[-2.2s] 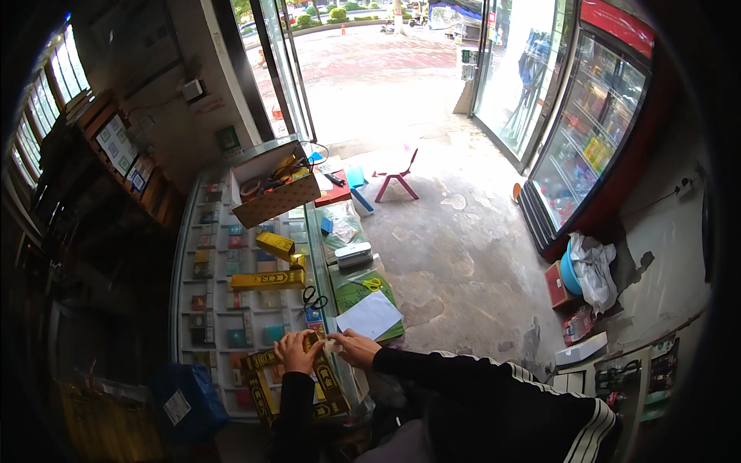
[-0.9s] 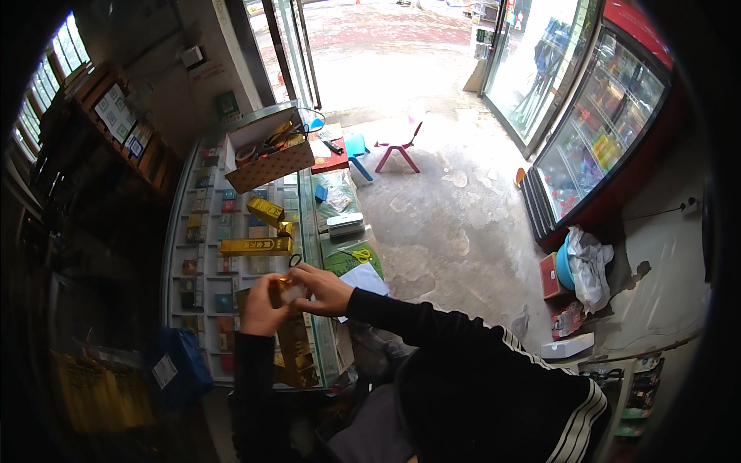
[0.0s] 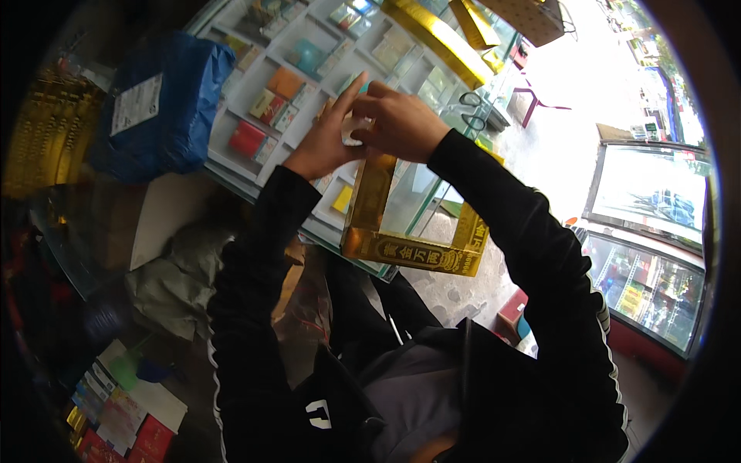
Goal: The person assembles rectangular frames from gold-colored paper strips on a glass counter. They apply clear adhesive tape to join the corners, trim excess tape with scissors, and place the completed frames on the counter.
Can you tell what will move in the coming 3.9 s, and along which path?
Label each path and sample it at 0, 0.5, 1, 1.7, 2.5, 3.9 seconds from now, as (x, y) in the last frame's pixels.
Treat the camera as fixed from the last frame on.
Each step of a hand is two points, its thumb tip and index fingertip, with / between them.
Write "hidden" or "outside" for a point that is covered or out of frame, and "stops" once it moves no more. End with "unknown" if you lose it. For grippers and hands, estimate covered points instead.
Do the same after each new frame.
clear tape roll: (353, 130) (363, 133) (368, 127) (392, 99) hidden hidden
left hand: (373, 154)/(366, 75) (376, 159)/(381, 102) (382, 150)/(385, 112) (392, 160)/(390, 108) (387, 156)/(391, 110) (386, 161)/(397, 111)
right hand: (360, 133)/(354, 117) (366, 136)/(366, 122) (367, 136)/(365, 118) (368, 112)/(369, 96) (384, 125)/(375, 114) (428, 160)/(404, 145)

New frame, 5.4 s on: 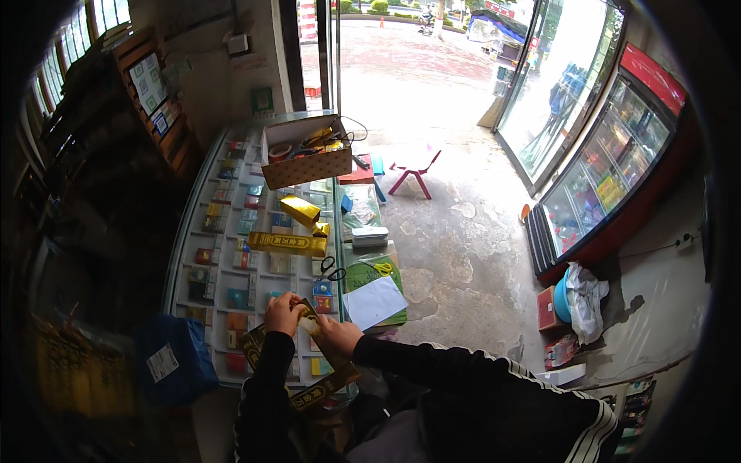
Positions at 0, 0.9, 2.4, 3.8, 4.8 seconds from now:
gold paper rectangular frame: (301, 359) (286, 362) stops
clear tape roll: (309, 326) (302, 336) (282, 318) (269, 315) (238, 394)
black-handled scissors: (328, 272) (325, 272) (316, 320) (316, 311) (317, 286)
left hand: (301, 307)/(295, 302) (315, 353)/(284, 314) (286, 327)/(280, 314) (269, 319)/(267, 308) (240, 402)/(234, 388)
right hand: (316, 336)/(323, 322) (338, 271)/(332, 267) (324, 324)/(319, 313) (324, 320)/(321, 303) (296, 330)/(303, 311)

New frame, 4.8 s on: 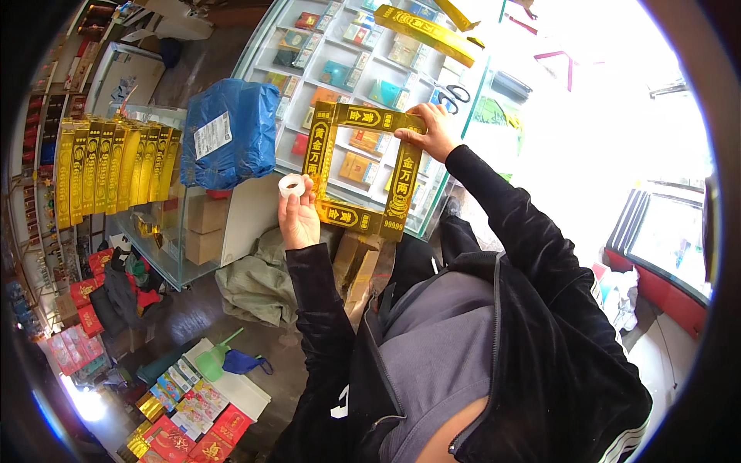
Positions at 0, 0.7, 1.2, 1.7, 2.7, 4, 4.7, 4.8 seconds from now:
gold paper rectangular frame: (362, 168) (360, 164) (360, 164) (360, 164) (360, 164) (336, 179) (354, 175) (358, 173)
clear tape roll: (292, 186) (351, 209) (420, 163) (479, 193) (490, 191) (421, 58) hidden hidden
left hand: (290, 197)/(290, 178) (373, 222)/(365, 188) (399, 171)/(399, 142) (450, 191)/(443, 153) (479, 206)/(471, 187) (313, 227)/(303, 217) (312, 226)/(304, 208) (316, 223)/(308, 205)
right hand: (395, 133)/(411, 115) (359, 216)/(352, 199) (423, 161)/(417, 142) (497, 210)/(472, 182) (497, 184)/(489, 187) (418, 74)/(412, 66) (369, 107)/(372, 108) (378, 108)/(378, 109)

